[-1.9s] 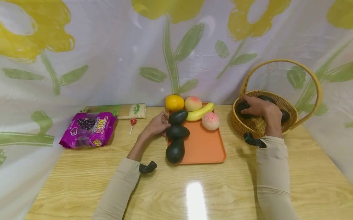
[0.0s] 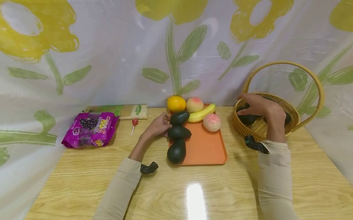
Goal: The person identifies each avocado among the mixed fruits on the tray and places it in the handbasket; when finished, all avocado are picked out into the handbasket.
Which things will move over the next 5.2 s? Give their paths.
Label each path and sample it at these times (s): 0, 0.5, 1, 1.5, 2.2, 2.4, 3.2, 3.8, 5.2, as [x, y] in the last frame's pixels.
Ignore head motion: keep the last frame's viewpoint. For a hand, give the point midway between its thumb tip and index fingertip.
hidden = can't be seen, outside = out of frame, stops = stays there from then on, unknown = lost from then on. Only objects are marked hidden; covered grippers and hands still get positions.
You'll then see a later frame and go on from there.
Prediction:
dark green avocado: [180, 118] [180, 118] [180, 118] [181, 120] [181, 121] [181, 121] [195, 110] [230, 102] [265, 130]
right hand: [231, 107] [210, 109] [186, 116] [178, 121] [179, 120] [178, 119] [191, 109] [227, 101] [268, 123]

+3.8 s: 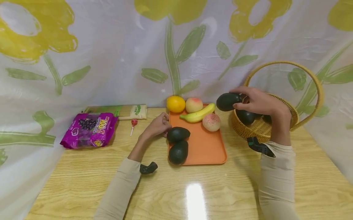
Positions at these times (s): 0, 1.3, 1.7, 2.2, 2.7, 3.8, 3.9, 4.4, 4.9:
dark green avocado: [229, 101] [264, 129] [261, 130] stops
right hand: [226, 101] [267, 122] [264, 119] [254, 115] [234, 109] [178, 129] [176, 131] [174, 135] [176, 136]

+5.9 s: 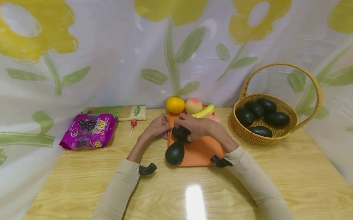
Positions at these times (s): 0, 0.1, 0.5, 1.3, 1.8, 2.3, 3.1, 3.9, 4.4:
dark green avocado: [181, 133] [182, 134] [184, 133] [190, 136] [190, 139] [192, 138] [194, 133] [237, 108] [260, 110]
right hand: [180, 132] [178, 133] [179, 133] [186, 132] [184, 141] [187, 143] [190, 137] [224, 111] [251, 111]

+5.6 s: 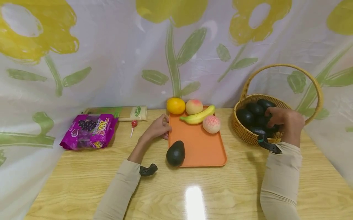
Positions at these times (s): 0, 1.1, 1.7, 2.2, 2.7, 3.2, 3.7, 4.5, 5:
dark green avocado: [176, 154] [176, 154] [176, 154] [176, 154] [176, 154] [176, 154] [177, 152] [185, 146] [202, 130]
right hand: [261, 121] [241, 114] [220, 119] [202, 131] [186, 143] [177, 153] [174, 154] [182, 149] [196, 132]

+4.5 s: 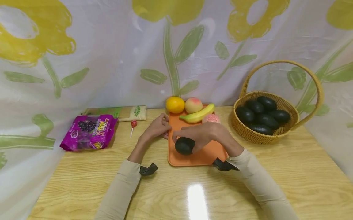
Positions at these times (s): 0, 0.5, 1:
dark green avocado: [185, 145] [201, 129] hidden
right hand: [181, 148] [195, 131] unknown

